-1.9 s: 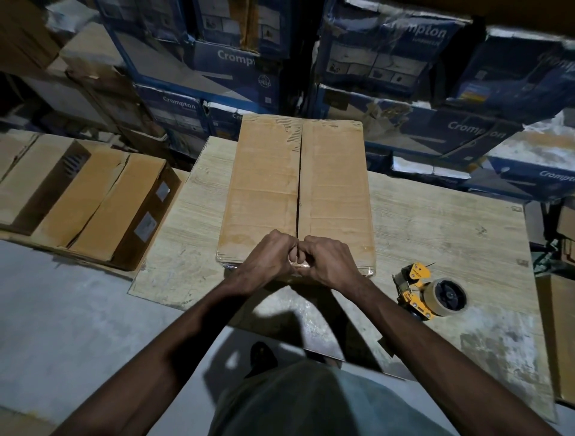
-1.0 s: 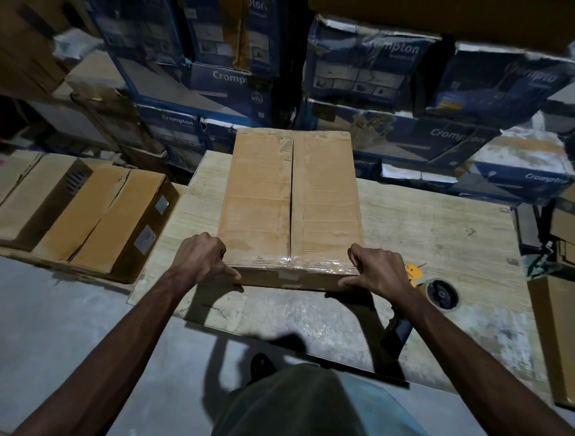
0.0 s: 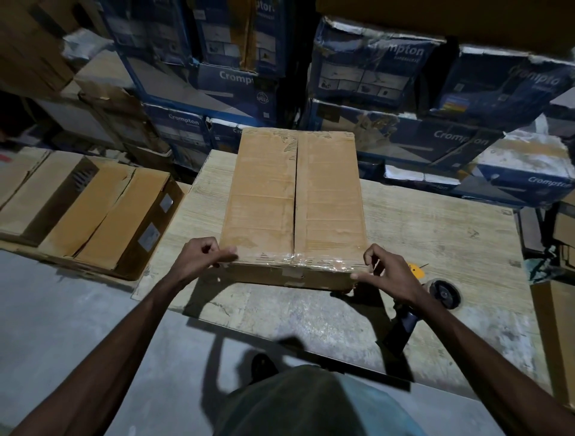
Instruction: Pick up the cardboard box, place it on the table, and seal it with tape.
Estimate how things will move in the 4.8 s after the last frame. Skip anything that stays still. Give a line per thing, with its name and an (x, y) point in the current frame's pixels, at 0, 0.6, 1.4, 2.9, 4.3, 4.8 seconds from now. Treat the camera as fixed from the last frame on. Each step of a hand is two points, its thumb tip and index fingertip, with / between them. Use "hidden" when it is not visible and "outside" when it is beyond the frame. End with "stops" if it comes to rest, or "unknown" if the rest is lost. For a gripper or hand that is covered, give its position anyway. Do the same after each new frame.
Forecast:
brown cardboard box: (295, 202) (295, 201) (292, 229) (316, 233) (329, 210) (326, 204)
left hand: (236, 252)/(217, 261) (239, 225)/(225, 221) (326, 296)/(304, 317) (323, 303)/(313, 331) (298, 272)/(281, 235) (296, 268)/(294, 255)
right hand: (352, 277)/(370, 267) (349, 246)/(367, 237) (380, 211)/(400, 200) (393, 245)/(403, 219) (391, 275)/(414, 261) (398, 307)/(414, 308)

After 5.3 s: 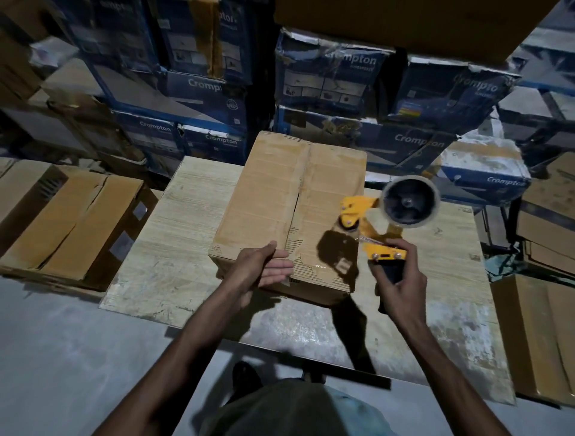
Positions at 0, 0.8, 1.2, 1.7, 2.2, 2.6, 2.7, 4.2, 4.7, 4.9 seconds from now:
yellow and black tape dispenser: (388, 227) (295, 265) (278, 266) (277, 251) (296, 251) (291, 252) (292, 253) (292, 259) (290, 259) (286, 263)
left hand: (274, 242)/(287, 255) (266, 300)/(271, 299) (251, 287)/(252, 288) (217, 268)/(218, 265) (197, 247)/(189, 253) (199, 251)/(191, 258) (200, 251)/(193, 259) (218, 268)/(213, 240) (243, 281)/(246, 256) (239, 283)/(245, 259)
right hand: (373, 265)/(387, 244) (320, 302)/(312, 275) (305, 298)/(297, 278) (307, 283)/(299, 264) (323, 282)/(316, 261) (319, 281)/(311, 261) (319, 282)/(310, 261) (322, 290)/(310, 267) (319, 291)/(310, 266) (316, 293)/(307, 269)

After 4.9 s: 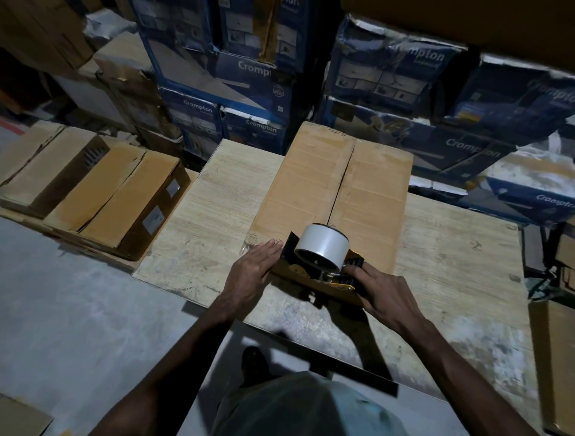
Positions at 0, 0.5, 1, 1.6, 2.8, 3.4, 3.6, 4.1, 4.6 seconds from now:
yellow and black tape dispenser: (321, 258) (348, 268) (373, 280) (373, 277) (415, 298) (454, 322) (431, 322) (403, 318) (429, 338)
left hand: (270, 271)/(279, 249) (270, 263)/(282, 247) (273, 266)/(282, 247) (310, 295)/(332, 269) (352, 299)/(374, 284) (354, 303)/(377, 280) (362, 300)/(378, 281) (352, 293)/(379, 282) (367, 292)/(375, 284)
right hand: (350, 293)/(344, 268) (386, 311)/(373, 282) (416, 317)/(401, 291) (417, 312)/(404, 292) (465, 343)/(449, 311) (517, 374)/(494, 335) (476, 370)/(460, 336) (425, 352)/(419, 336) (432, 371)/(435, 352)

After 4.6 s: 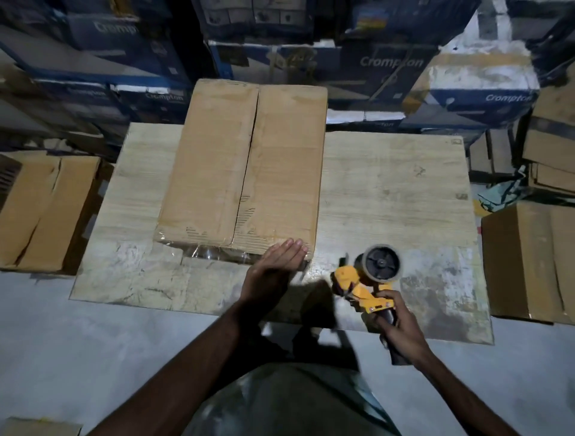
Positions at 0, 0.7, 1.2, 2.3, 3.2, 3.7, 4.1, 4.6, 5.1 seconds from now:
brown cardboard box: (246, 171) (236, 175) (236, 176) (226, 175) (235, 172) (235, 177) (235, 179) (234, 176) (242, 175)
yellow and black tape dispenser: (370, 284) (366, 274) (360, 276) stops
left hand: (290, 259)/(301, 247) (126, 234)/(155, 206) (155, 246)/(160, 219) (189, 255)/(205, 240) (225, 249)/(220, 244) (207, 255)/(183, 244) (175, 254)/(147, 236) (166, 243)/(148, 236) (178, 192)/(183, 190)
right hand: (375, 315)/(375, 297) (333, 271)/(338, 244) (298, 265)/(308, 245) (255, 252)/(261, 250) (223, 250)/(235, 241) (253, 259)/(264, 240) (278, 266)/(318, 234) (287, 274)/(316, 229) (285, 221)/(315, 205)

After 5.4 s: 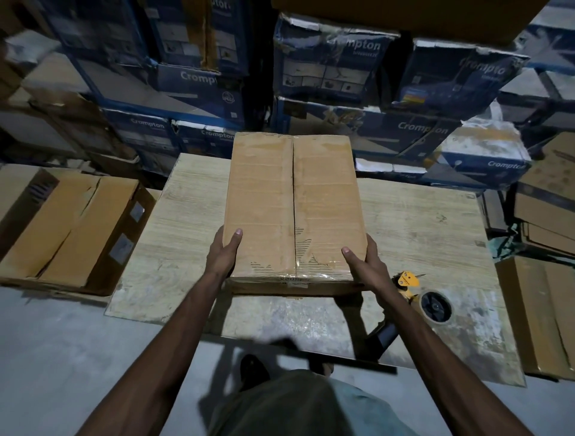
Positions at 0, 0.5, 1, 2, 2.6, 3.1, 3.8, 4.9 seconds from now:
brown cardboard box: (295, 209) (296, 215) (274, 228) (258, 221) (262, 222) (289, 240) outside outside
left hand: (240, 228)/(233, 226) (240, 232)/(234, 230) (209, 220)/(195, 209) (307, 280)/(294, 246) (221, 198)/(199, 198) (245, 245)/(214, 224) outside/(521, 310) outside
right hand: (345, 247)/(364, 233) (340, 255)/(365, 245) (272, 312)/(294, 297) (338, 193)/(344, 176) (294, 248)/(316, 253) (338, 257)/(347, 253) outside outside

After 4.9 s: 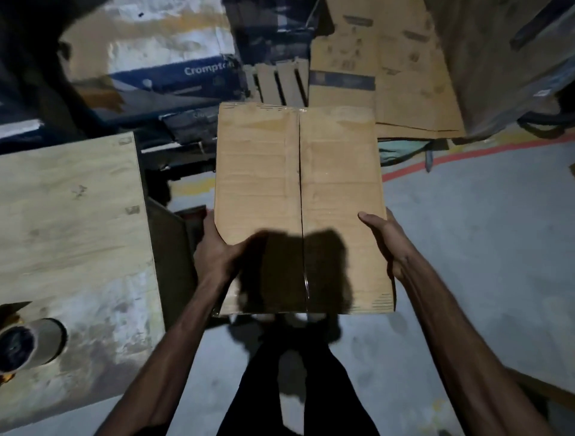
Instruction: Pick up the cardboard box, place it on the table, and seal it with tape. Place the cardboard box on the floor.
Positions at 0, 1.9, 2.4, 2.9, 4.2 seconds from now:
brown cardboard box: (302, 208) (274, 222) (274, 230) (274, 230) hidden
left hand: (263, 228)/(221, 205) (273, 241)/(271, 241) (308, 279)/(299, 265) (256, 362)/(247, 348) outside

